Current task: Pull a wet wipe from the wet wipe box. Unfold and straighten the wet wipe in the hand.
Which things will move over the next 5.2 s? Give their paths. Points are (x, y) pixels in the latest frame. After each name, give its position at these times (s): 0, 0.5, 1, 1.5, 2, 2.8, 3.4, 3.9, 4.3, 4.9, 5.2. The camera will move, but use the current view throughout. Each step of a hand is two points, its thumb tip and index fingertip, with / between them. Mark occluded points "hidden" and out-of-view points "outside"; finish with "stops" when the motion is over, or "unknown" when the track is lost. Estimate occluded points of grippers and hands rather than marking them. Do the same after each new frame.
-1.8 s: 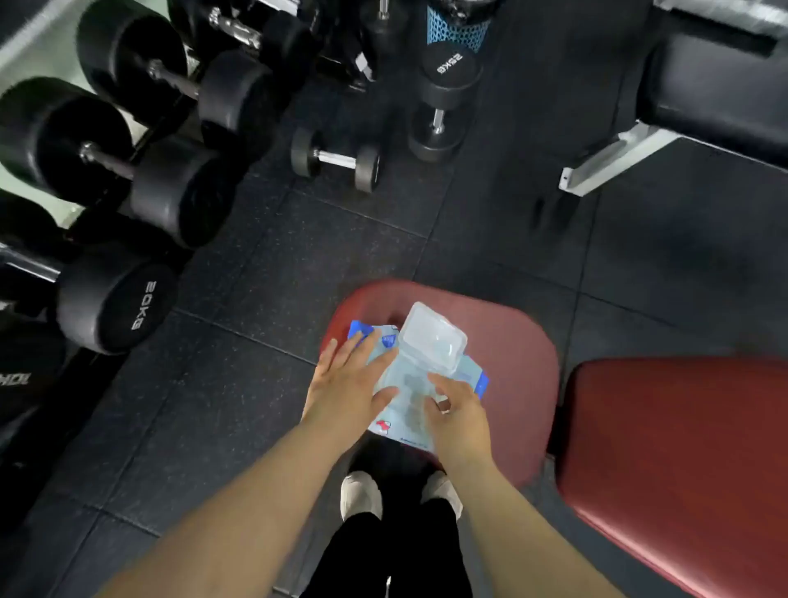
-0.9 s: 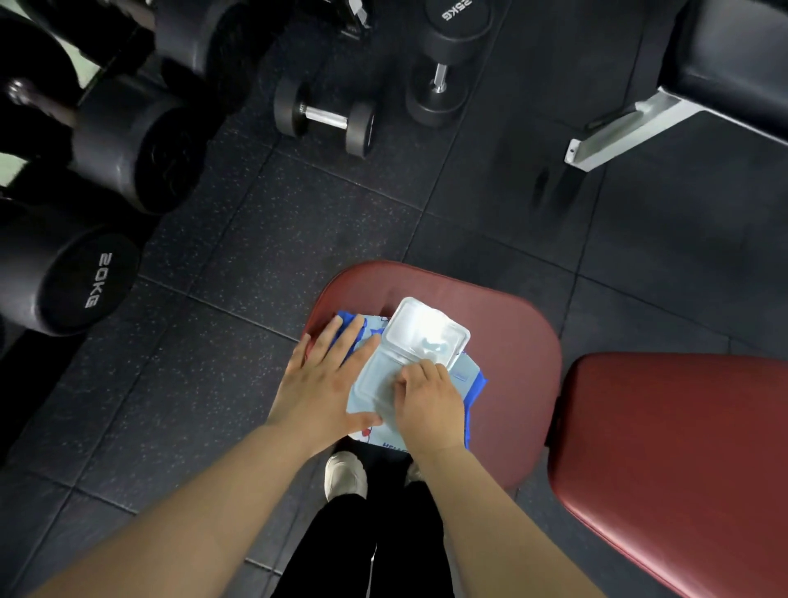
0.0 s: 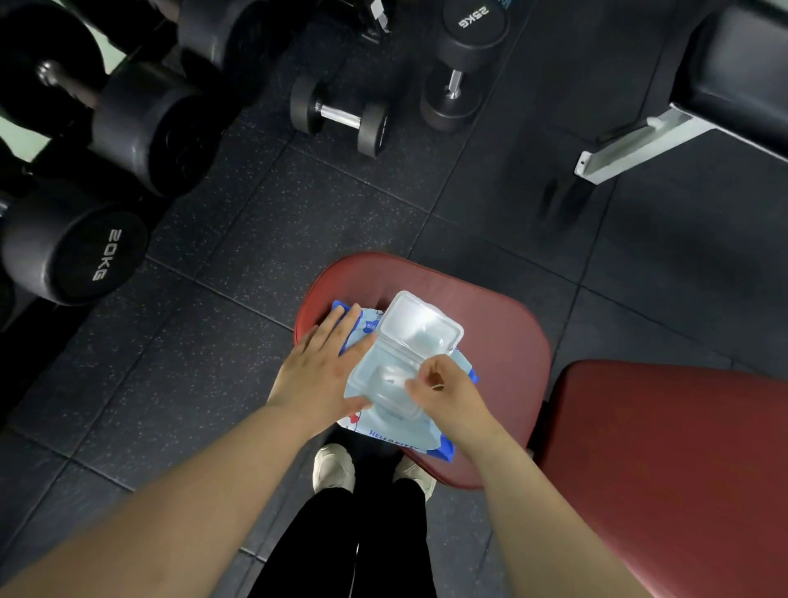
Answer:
white wet wipe: (400, 380) (449, 360) (512, 362) (257, 367) hidden hidden hidden hidden hidden hidden hidden
left hand: (376, 389)/(378, 316) (376, 383)/(381, 319) (407, 377)/(377, 299) (297, 386)/(196, 393) unknown
right hand: (400, 381)/(411, 380) (474, 342)/(472, 353) (542, 329)/(531, 333) (306, 319)/(286, 346) unknown

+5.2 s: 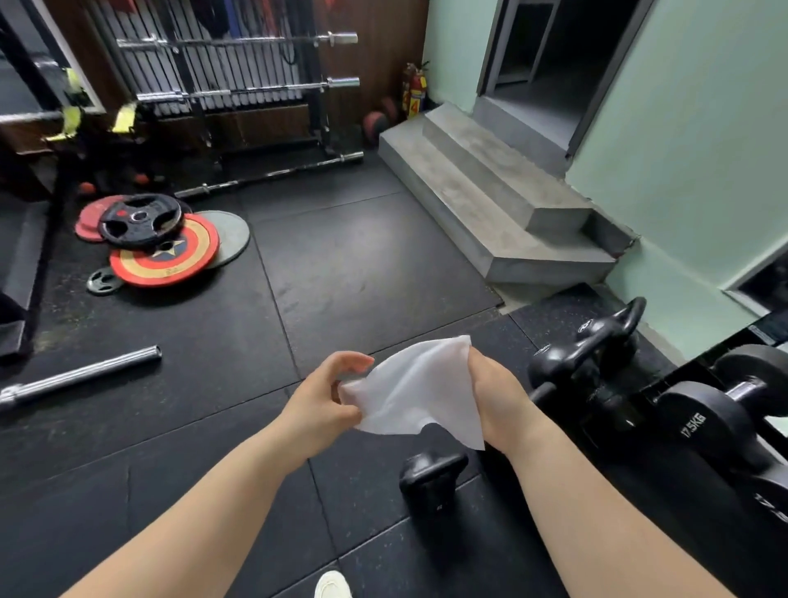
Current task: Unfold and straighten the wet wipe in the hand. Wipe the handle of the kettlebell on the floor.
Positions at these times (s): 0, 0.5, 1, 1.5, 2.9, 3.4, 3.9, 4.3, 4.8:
white wet wipe: (419, 391) (430, 392) (423, 361) (434, 407) (489, 414) (448, 433) (473, 459) (434, 467) (435, 467)
left hand: (364, 406)/(377, 364) (432, 359)/(417, 350) (416, 327)/(429, 333) (424, 375)/(429, 357) (472, 392)/(483, 384) (397, 360)/(399, 354) (423, 462)/(425, 452) (422, 482)/(426, 470) (417, 475)/(421, 471)
right hand: (452, 344)/(423, 353) (446, 308)/(423, 336) (473, 349)/(420, 351) (443, 390)/(414, 374) (491, 410)/(499, 407) (459, 436)/(454, 427) (475, 464)/(474, 457) (425, 471)/(425, 474) (429, 467)/(427, 471)

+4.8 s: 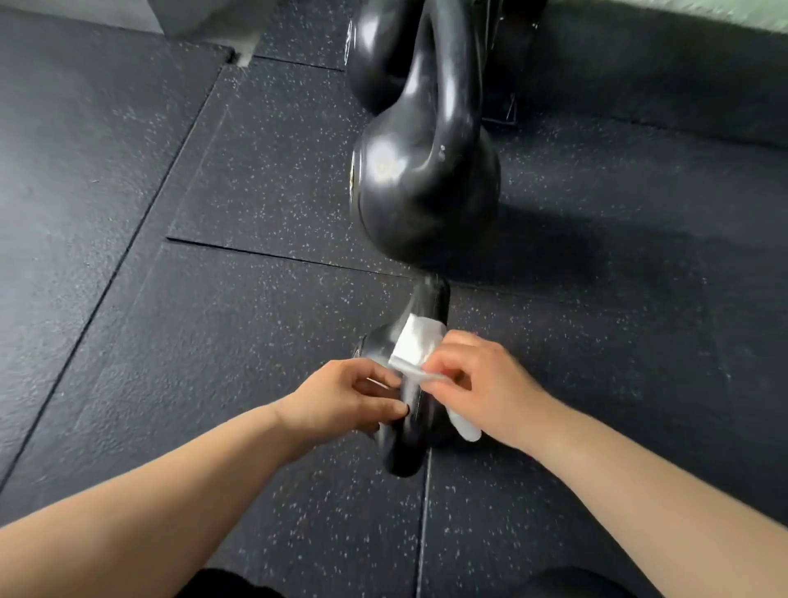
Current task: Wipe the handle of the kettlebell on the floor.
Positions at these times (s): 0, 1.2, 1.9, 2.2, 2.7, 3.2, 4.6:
white wet wipe: (421, 351) (446, 383) (413, 340) (307, 304) (416, 359) (412, 338) (394, 411)
left hand: (404, 410)/(404, 392) (399, 430)/(400, 403) (414, 316)/(398, 275) (320, 289)/(309, 300) (418, 346)/(405, 327) (416, 321)/(423, 318) (408, 398)/(421, 387)
right hand: (413, 368)/(416, 380) (429, 346)/(433, 354) (410, 293)/(398, 296) (440, 291)/(418, 271) stops

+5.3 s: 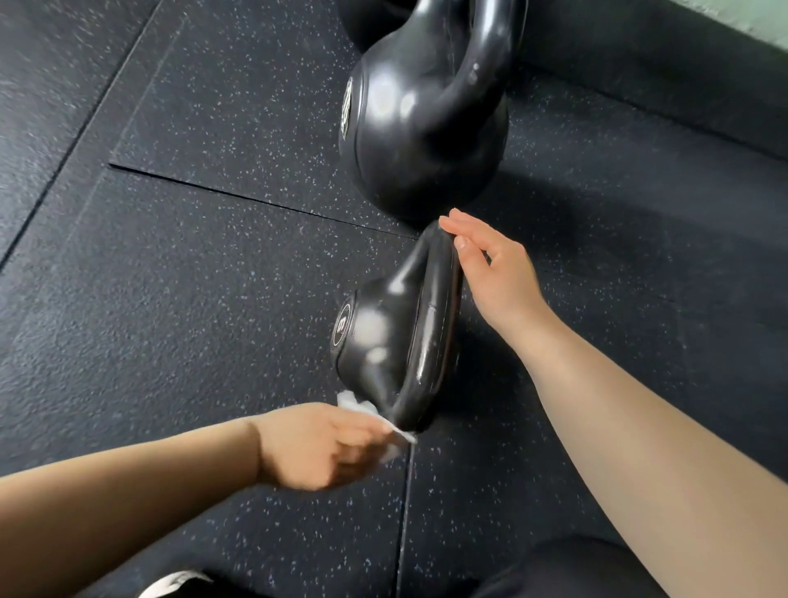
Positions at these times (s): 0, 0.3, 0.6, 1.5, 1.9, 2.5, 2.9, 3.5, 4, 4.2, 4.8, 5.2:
white wet wipe: (373, 417) (381, 302) (397, 214) (467, 252) (401, 269) (416, 230) (400, 261) (458, 286) (441, 378) (435, 368) (409, 324) (416, 325)
left hand: (378, 499)/(399, 470) (381, 317)/(391, 307) (384, 220)/(393, 185) (466, 243)/(485, 248) (412, 258)/(416, 257) (425, 251)/(424, 260) (406, 242)/(399, 245) (473, 315)/(467, 319) (436, 417)/(439, 415) (441, 401)/(432, 404) (428, 293)/(432, 300) (424, 290)/(428, 303)
right hand: (459, 235)/(437, 212) (457, 236)/(436, 212) (433, 253)/(435, 272) (395, 310)/(425, 280) (393, 312)/(423, 284) (399, 311)/(424, 287) (399, 314)/(423, 284) (503, 274)/(491, 259) (465, 245)/(460, 213) (460, 250)/(460, 213) (460, 247)/(459, 210) (441, 320)/(426, 314)

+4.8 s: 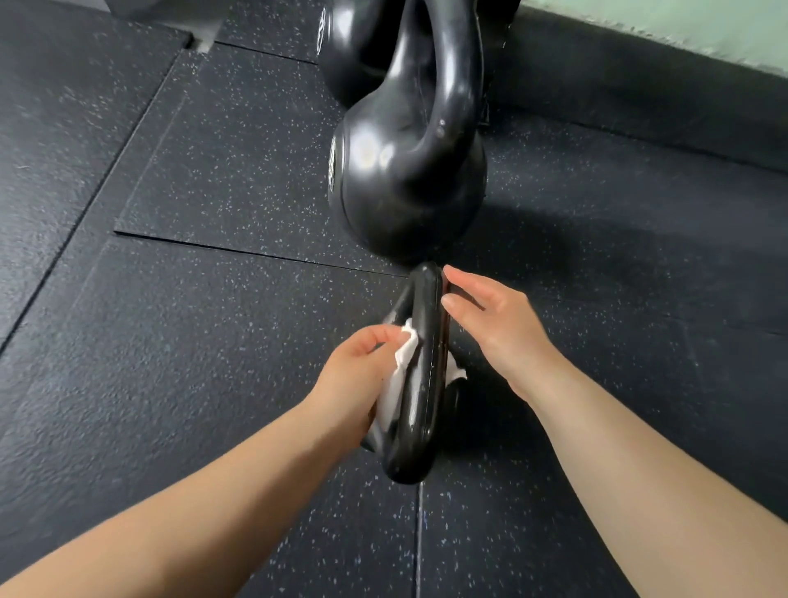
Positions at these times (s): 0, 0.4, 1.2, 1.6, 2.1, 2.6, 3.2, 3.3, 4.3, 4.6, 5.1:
white wet wipe: (399, 370) (406, 370) (458, 392) (458, 380) (456, 402) (462, 433) (404, 342) (376, 320) (342, 463) (222, 463) hidden
left hand: (415, 337)/(420, 343) (411, 334)/(415, 347) (430, 360)/(425, 320) (430, 366)/(429, 328) (437, 363)/(418, 318) (414, 346)/(398, 312) (393, 357)/(400, 320) (355, 328)/(355, 313) (363, 480)/(350, 506) (153, 453)/(212, 470) unknown
right hand: (442, 290)/(439, 253) (432, 362)/(415, 358) (436, 400)/(432, 370) (432, 369)/(445, 355) (439, 404)/(418, 373) (454, 429)/(435, 411) (417, 319)/(402, 301) (425, 301)/(409, 277) (432, 322)/(418, 281) (363, 282)/(360, 264) unknown

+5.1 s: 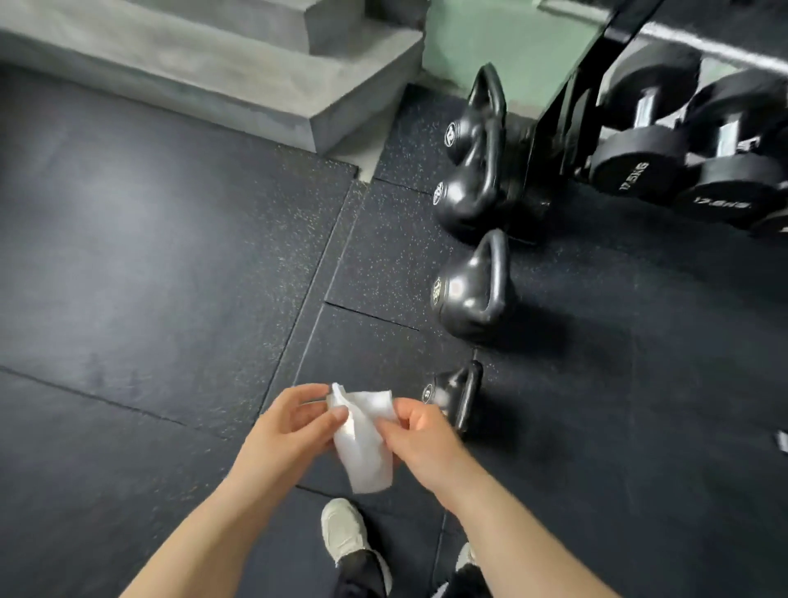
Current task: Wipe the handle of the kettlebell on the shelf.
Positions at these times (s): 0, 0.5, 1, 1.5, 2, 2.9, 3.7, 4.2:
white wet wipe: (362, 434) (421, 299) (475, 167) (512, 259) (501, 244) (495, 269) (496, 255) (492, 273)
left hand: (355, 405)/(344, 390) (400, 273)/(396, 278) (452, 154)/(457, 145) (469, 252)/(473, 253) (485, 227)/(496, 216) (498, 236)/(496, 231) (492, 236)/(496, 232) (490, 231)/(496, 233)
right hand: (365, 425)/(349, 422) (444, 273)/(432, 275) (485, 179)/(484, 156) (515, 258)/(517, 251) (505, 248)/(507, 243) (492, 267)/(504, 262) (496, 253)/(498, 248) (491, 274)/(491, 267)

